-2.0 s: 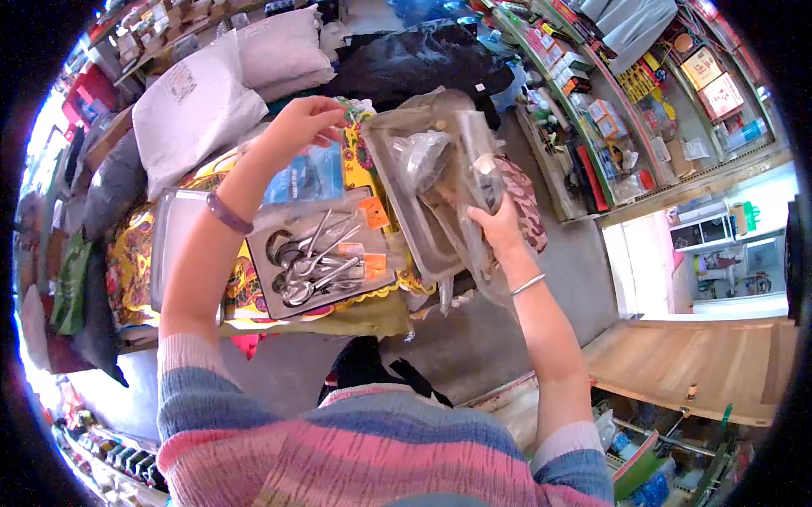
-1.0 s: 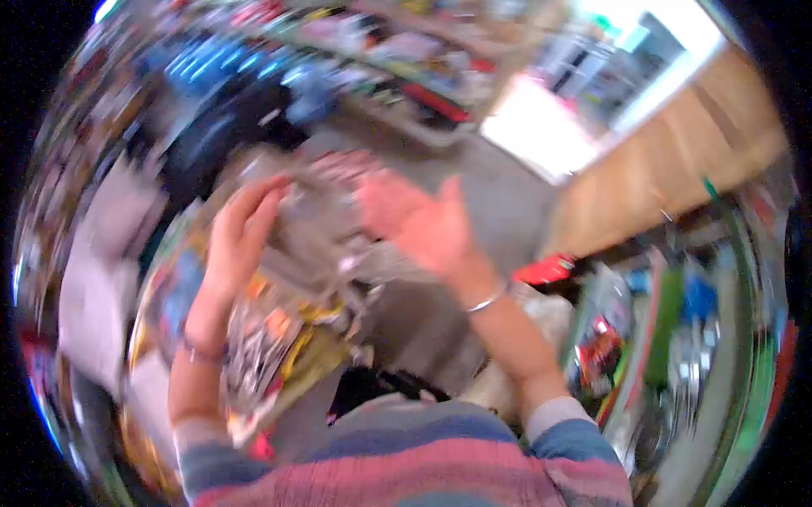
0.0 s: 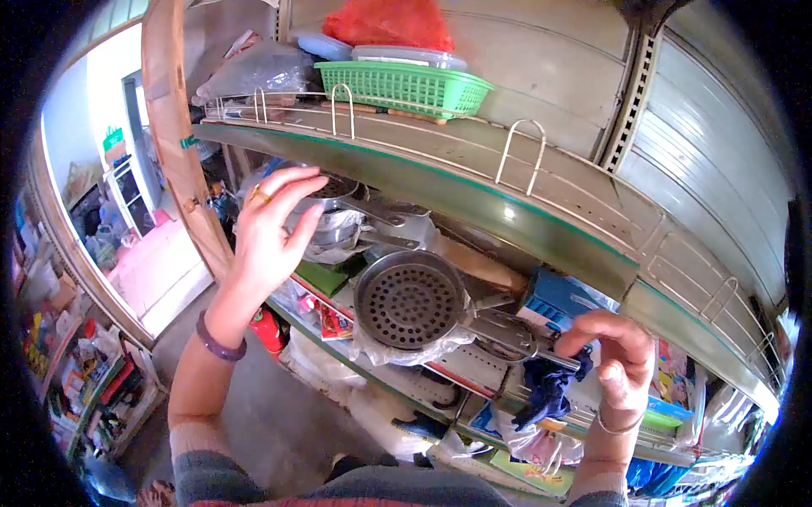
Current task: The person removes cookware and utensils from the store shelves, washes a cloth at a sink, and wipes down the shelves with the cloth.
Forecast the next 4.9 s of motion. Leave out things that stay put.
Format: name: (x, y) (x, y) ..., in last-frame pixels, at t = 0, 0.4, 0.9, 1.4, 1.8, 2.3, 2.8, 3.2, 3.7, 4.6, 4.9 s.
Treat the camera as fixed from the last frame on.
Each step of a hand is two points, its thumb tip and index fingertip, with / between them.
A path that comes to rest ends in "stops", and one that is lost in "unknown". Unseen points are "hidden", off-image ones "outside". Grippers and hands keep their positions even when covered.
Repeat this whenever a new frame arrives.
green plastic basket with containers and red bag: (403, 89) (403, 89) (398, 90) (405, 70) (411, 69) (409, 69) (408, 77) (394, 87) stops
wooden-handled knife in brown sheath: (403, 115) (403, 115) (403, 115) (403, 115) (396, 123) (398, 125) (421, 75) (399, 114) (367, 128) stops
left hand: (315, 208)/(320, 181) (285, 117)/(291, 99) (351, 79)/(361, 58) (358, 54)/(360, 37) (361, 53)/(362, 36) (361, 52)/(361, 35) (359, 64)/(354, 46) (331, 71)/(347, 54) (335, 77)/(340, 61) stops
right hand: (607, 377)/(578, 321) (543, 262)/(547, 251) (437, 83)/(435, 63) (415, 55)/(420, 46) (409, 122)/(403, 114) (419, 115)/(427, 110) (471, 98)/(467, 85) (447, 125)/(444, 117) (413, 131)/(421, 135) (423, 127)/(429, 123) (416, 134)/(427, 135)

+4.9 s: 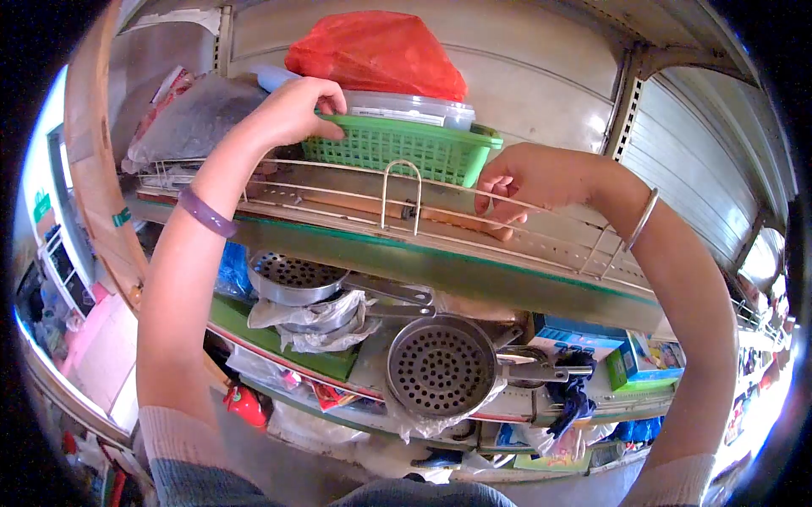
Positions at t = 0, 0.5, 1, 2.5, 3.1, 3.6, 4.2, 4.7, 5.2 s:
wooden-handled knife in brown sheath: (406, 212) (396, 205) (474, 121) (515, 383) (501, 382) stops
dark blue cloth: (571, 393) (571, 393) (571, 393) (571, 393) (571, 393) (576, 384) (650, 415) (539, 481) (593, 385)
left hand: (336, 135)/(333, 113) (320, 83)/(315, 79) (282, 143)/(280, 135) (482, 488)/(482, 485) (483, 453)/(485, 438) (500, 446)/(499, 433) (557, 448)/(561, 439) (552, 450)/(569, 459) (542, 462)/(542, 453)
right hand: (493, 223)/(494, 218) (496, 229)/(497, 222) (583, 188)/(588, 177) (511, 422)/(505, 428) (490, 421)/(498, 406) (585, 391)/(587, 391) (668, 426)/(665, 412) (578, 479)/(585, 456) (621, 383)/(627, 365)

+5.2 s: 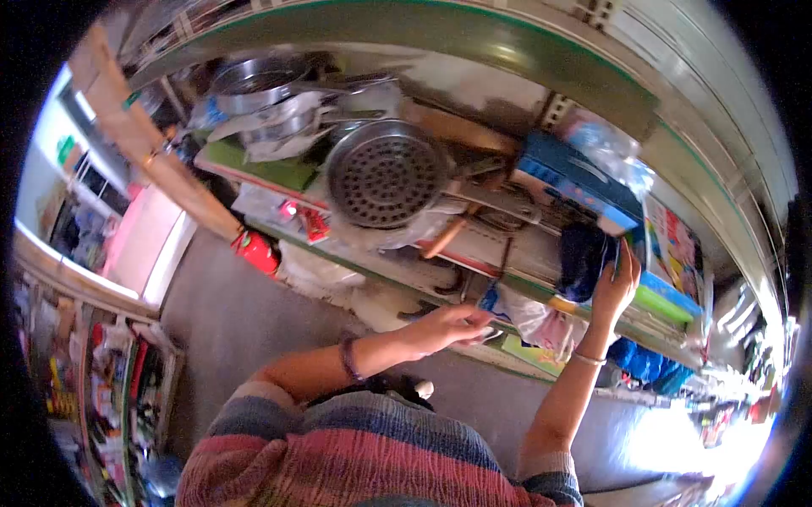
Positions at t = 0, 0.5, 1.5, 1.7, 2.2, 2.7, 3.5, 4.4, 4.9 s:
wooden-handled knife in brown sheath: (464, 218) (464, 218) (464, 218) (464, 218) (459, 278) (486, 283) hidden hidden hidden
dark blue cloth: (584, 260) (587, 274) (592, 300) (592, 300) (592, 300) (592, 300) hidden hidden hidden
left hand: (479, 327)/(488, 318) (229, 302)/(240, 300) (160, 268)/(167, 268) (160, 258)/(166, 257) (196, 280)/(199, 274) (202, 283)/(202, 279) (162, 266)/(164, 266) (112, 204)/(112, 205) (107, 201)/(106, 203)
right hand: (617, 268)/(628, 244) (267, 286)/(257, 278) (366, 326)/(367, 327) (410, 320)/(434, 341) (428, 310)/(426, 304) (453, 273)/(451, 271) (295, 295)/(297, 300) (146, 176)/(146, 180) (110, 167)/(111, 171)

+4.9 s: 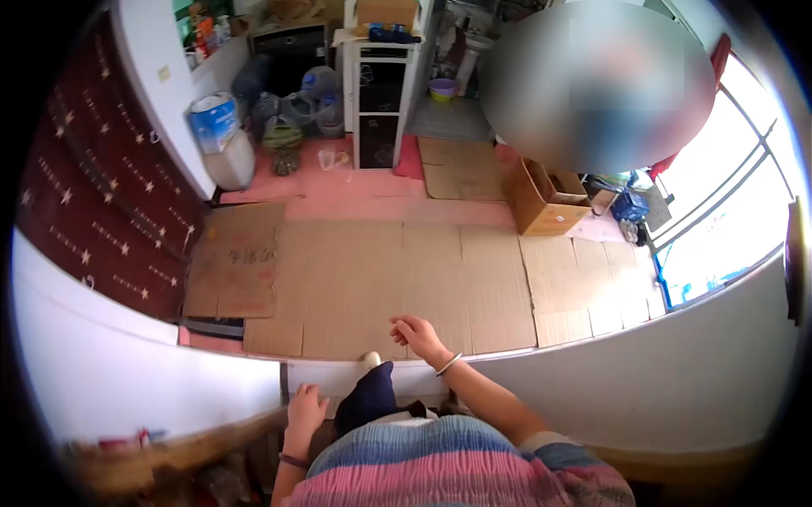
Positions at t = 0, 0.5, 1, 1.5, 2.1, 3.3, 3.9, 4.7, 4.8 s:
small grey rag: hidden hidden hidden hidden (467, 11) outside (483, 17) stops
left hand: (327, 397)/(319, 385) (406, 175)/(405, 166) (428, 109)/(425, 105) (457, 62)/(456, 61) (473, 35)/(471, 35) (468, 0)/outside (474, 30)/(472, 31) stops
right hand: (401, 322)/(392, 322) (491, 266)/(486, 270) (487, 104)/(483, 106) (502, 104)/(498, 107) (504, 54)/(502, 55) (474, 21)/(470, 18) (480, 28)/(479, 27) (479, 34)/(477, 35) (479, 37)/(477, 38)

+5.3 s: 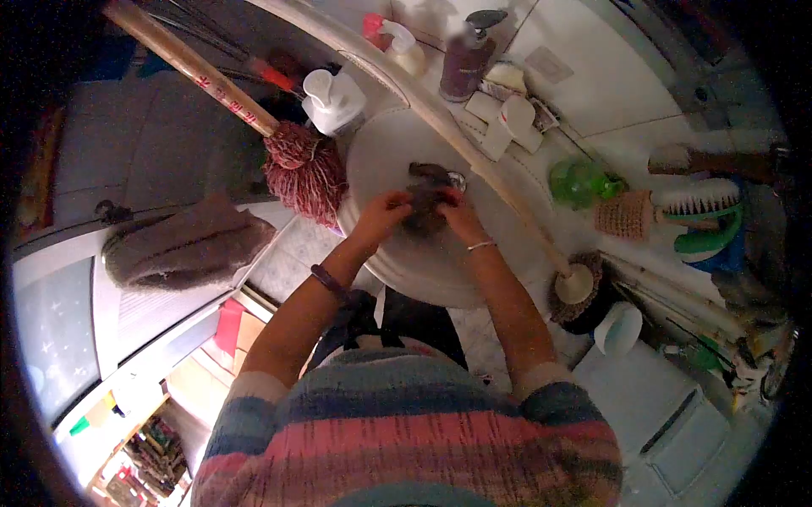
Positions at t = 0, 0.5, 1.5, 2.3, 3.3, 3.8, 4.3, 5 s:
small grey rag: (426, 200) (427, 197) (455, 195) (463, 198) (464, 192) (480, 153) (466, 212) (407, 262)
left hand: (409, 210)/(409, 199) (415, 184)/(430, 186) (450, 199)/(452, 193) (457, 178)/(467, 175) (456, 164)/(468, 168) (475, 175)/(460, 147) (488, 172)/(504, 134) (462, 212)/(462, 195)
right hand: (434, 210)/(438, 189) (436, 207)/(440, 195) (459, 181)/(454, 179) (460, 179)/(459, 177) (470, 179)/(463, 172) (482, 172)/(470, 166) (482, 198)/(466, 190) (447, 222)/(425, 208)

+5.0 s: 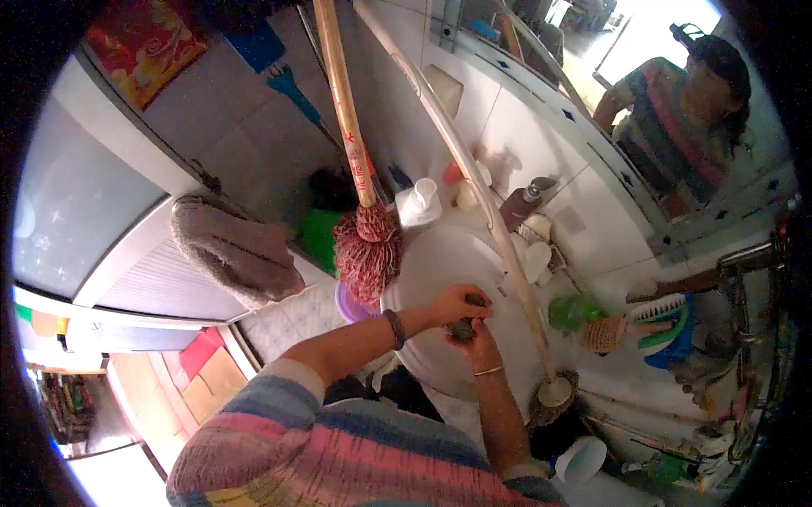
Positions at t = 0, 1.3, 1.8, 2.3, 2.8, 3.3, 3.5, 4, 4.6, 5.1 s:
small grey rag: (464, 322) hidden hidden (421, 338) (218, 357) (133, 367) (111, 396) (99, 444) (76, 422) (63, 408)
left hand: (485, 314)/(487, 303) (491, 298)/(479, 308) (465, 288)/(459, 300) (421, 309)/(427, 319) (210, 361)/(212, 350) (156, 372)/(160, 367) (125, 382)/(128, 378) (107, 432)/(106, 425) (79, 419)/(82, 418) unknown
right hand: (476, 317)/(459, 305) (428, 313)/(435, 304) (429, 313)/(440, 304) (395, 352)/(412, 326) (216, 342)/(221, 343) (97, 363)/(101, 366) (87, 397)/(89, 401) (83, 451)/(85, 455) (65, 419)/(63, 419) (64, 399)/(67, 405)

